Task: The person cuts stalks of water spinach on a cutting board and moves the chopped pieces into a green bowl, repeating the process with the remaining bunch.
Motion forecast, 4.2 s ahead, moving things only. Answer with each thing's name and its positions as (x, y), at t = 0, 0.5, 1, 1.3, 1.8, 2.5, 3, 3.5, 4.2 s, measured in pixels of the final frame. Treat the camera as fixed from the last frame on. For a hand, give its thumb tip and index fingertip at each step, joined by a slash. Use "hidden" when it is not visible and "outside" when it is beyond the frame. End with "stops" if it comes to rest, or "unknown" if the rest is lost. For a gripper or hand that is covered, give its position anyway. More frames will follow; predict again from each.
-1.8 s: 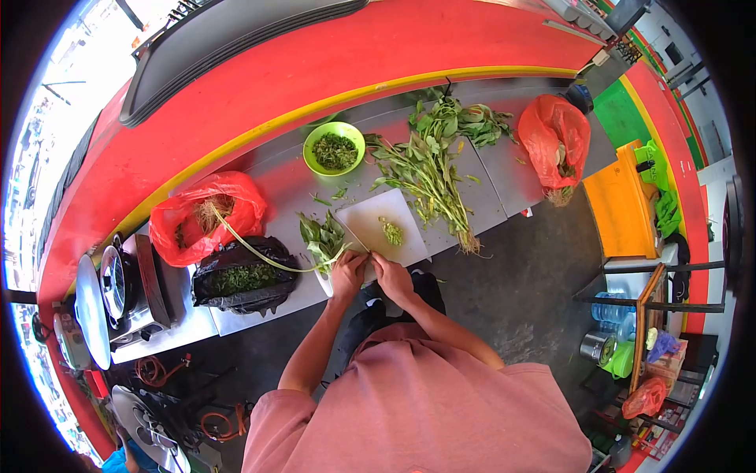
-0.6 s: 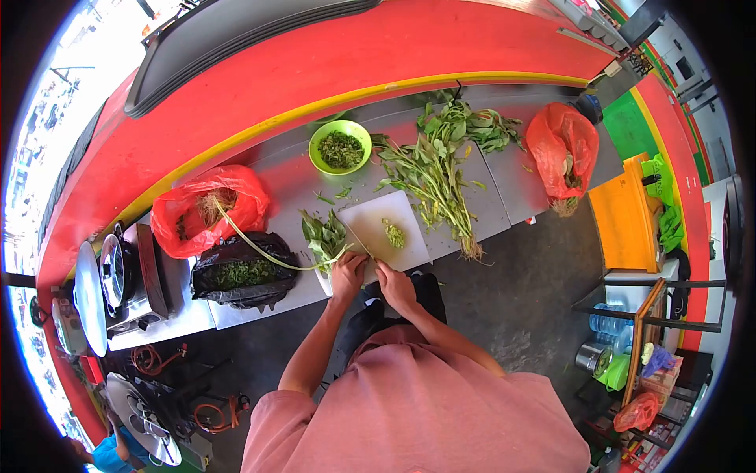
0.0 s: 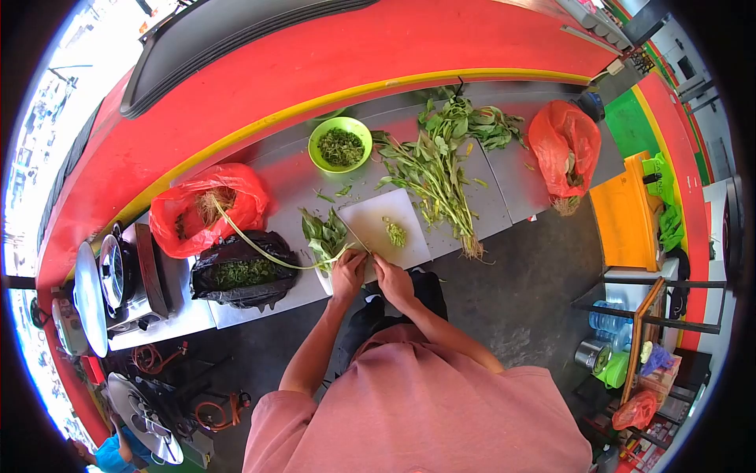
kitchen knife: (364, 246) (365, 248) (360, 241) (363, 246) (362, 246) (354, 242) (380, 242) (379, 253) (372, 242)
right hand: (374, 262)/(375, 251) (374, 265)/(375, 252) (370, 259)/(372, 247) (374, 265)/(376, 254) (373, 263)/(374, 252) (367, 258)/(369, 247) (393, 259)/(392, 249) (389, 271)/(388, 259) (381, 258)/(380, 246)

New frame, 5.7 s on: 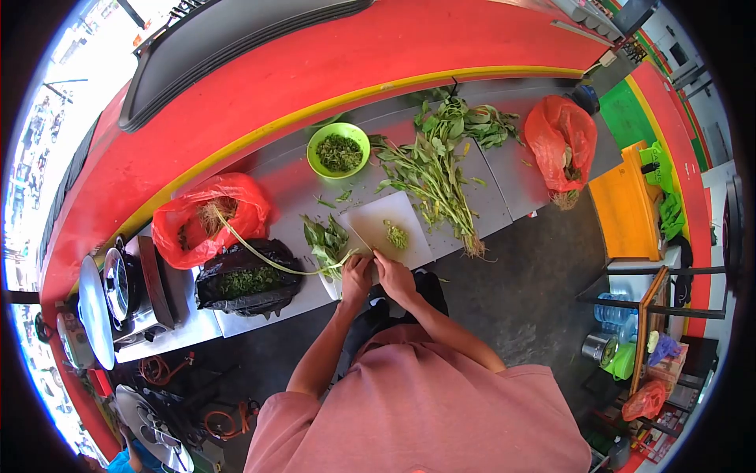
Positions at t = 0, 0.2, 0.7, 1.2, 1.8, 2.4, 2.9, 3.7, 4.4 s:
kitchen knife: (366, 244) (369, 248) (367, 247) (365, 247) (366, 249) (367, 251) (364, 250) (385, 251) (382, 252)
right hand: (376, 259)/(376, 248) (381, 265)/(380, 254) (378, 262)/(377, 252) (376, 262)/(375, 250) (375, 262)/(374, 251) (377, 266)/(378, 255) (376, 265)/(376, 254) (396, 265)/(396, 258) (393, 267)/(392, 256)

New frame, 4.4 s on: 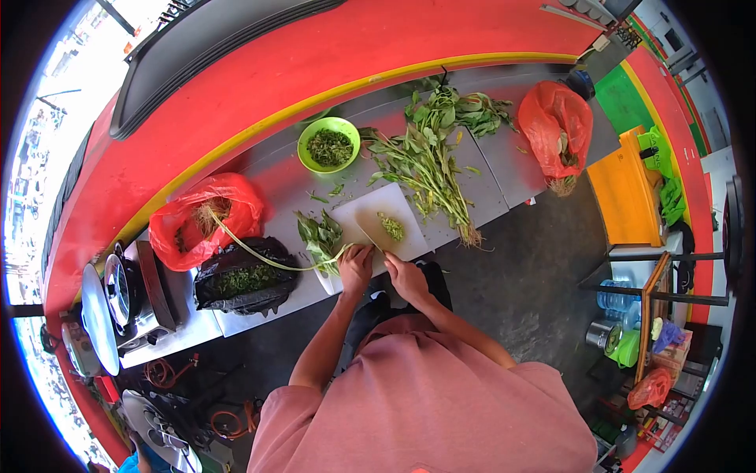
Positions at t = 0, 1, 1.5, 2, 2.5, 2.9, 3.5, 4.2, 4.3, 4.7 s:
kitchen knife: (376, 245) (373, 246) (369, 242) (365, 238) (366, 240) (362, 237) (381, 240) (379, 240) stops

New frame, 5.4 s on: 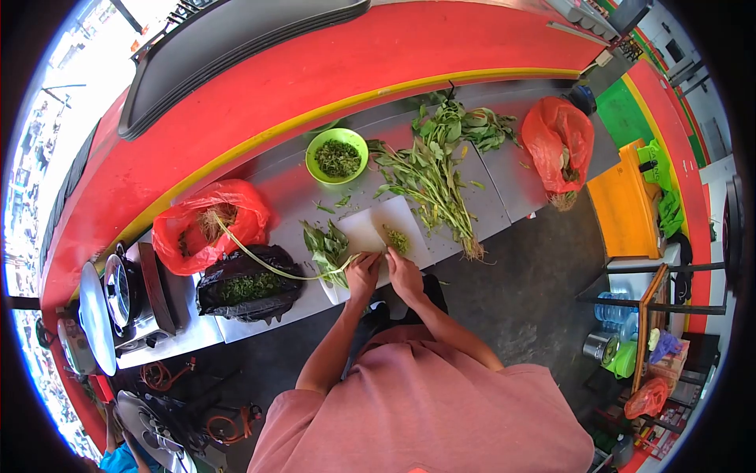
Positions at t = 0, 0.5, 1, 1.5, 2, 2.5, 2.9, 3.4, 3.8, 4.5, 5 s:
right hand: (387, 254)/(388, 244) (395, 269)/(396, 261) (392, 269)/(392, 260) (388, 268)/(388, 258) (384, 261)/(385, 251) (394, 262)/(395, 255) (390, 271)/(392, 262) (388, 264)/(389, 255) (388, 264)/(389, 256) (388, 263)/(389, 253) (390, 258)/(392, 251)

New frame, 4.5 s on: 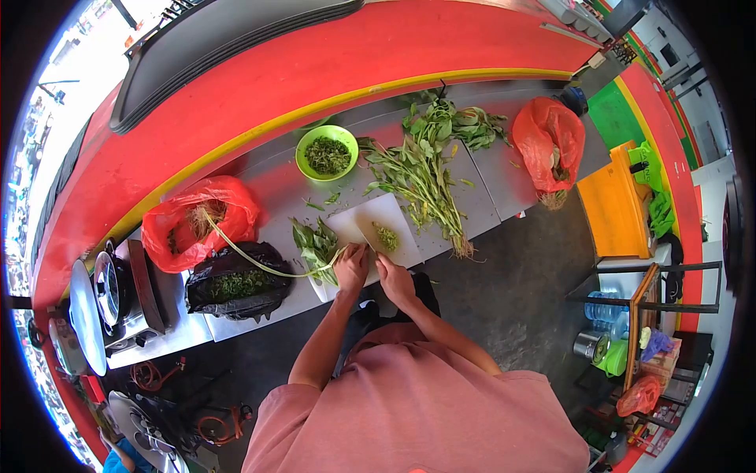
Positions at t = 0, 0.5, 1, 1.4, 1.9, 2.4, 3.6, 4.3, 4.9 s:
kitchen knife: (371, 247) (373, 242) (372, 250) (373, 250) (371, 249) (372, 249) (378, 236) (387, 249) (385, 257)
left hand: (365, 248)/(364, 241) (365, 249)/(364, 244) (366, 249)/(365, 245) (365, 249)/(363, 243) (364, 248)/(363, 242) (365, 248)/(364, 241) (378, 256)/(376, 239) (370, 265)/(390, 243) (385, 281)/(410, 255)
right hand: (378, 260)/(379, 250) (379, 255)/(381, 248) (381, 264)/(382, 257) (378, 265)/(379, 256) (378, 263)/(378, 253) (379, 262)/(379, 254) (389, 256)/(396, 239) (398, 275)/(412, 252) (400, 281)/(419, 253)

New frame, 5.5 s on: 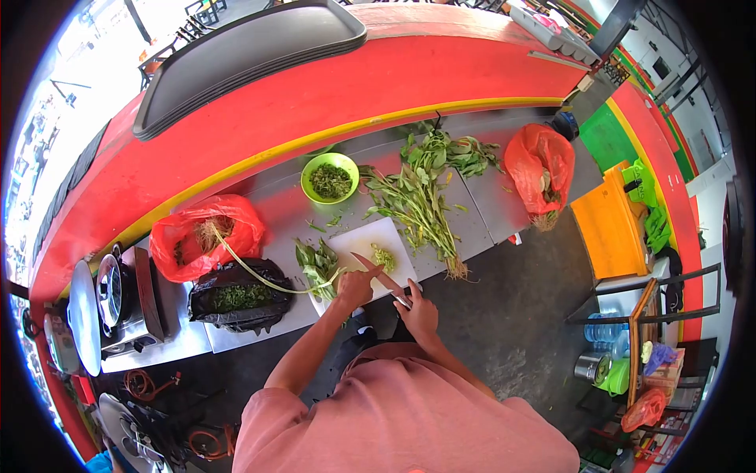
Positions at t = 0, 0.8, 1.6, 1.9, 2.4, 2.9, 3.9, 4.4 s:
long water spinach stalk: (272, 285) (260, 280) (165, 269) (263, 298) (279, 304) stops
left hand: (365, 285)/(383, 260) (333, 275)/(329, 270) (116, 245)/(124, 234) (329, 260)/(332, 254) (360, 272)/(361, 265) (360, 275)/(364, 267) stops
right hand: (395, 301)/(410, 277) (396, 302)/(398, 296) (393, 297)/(395, 294) (395, 293)/(393, 289) (400, 301)/(398, 290) (406, 302)/(404, 294) (409, 309)/(408, 299) (403, 305)/(400, 297)

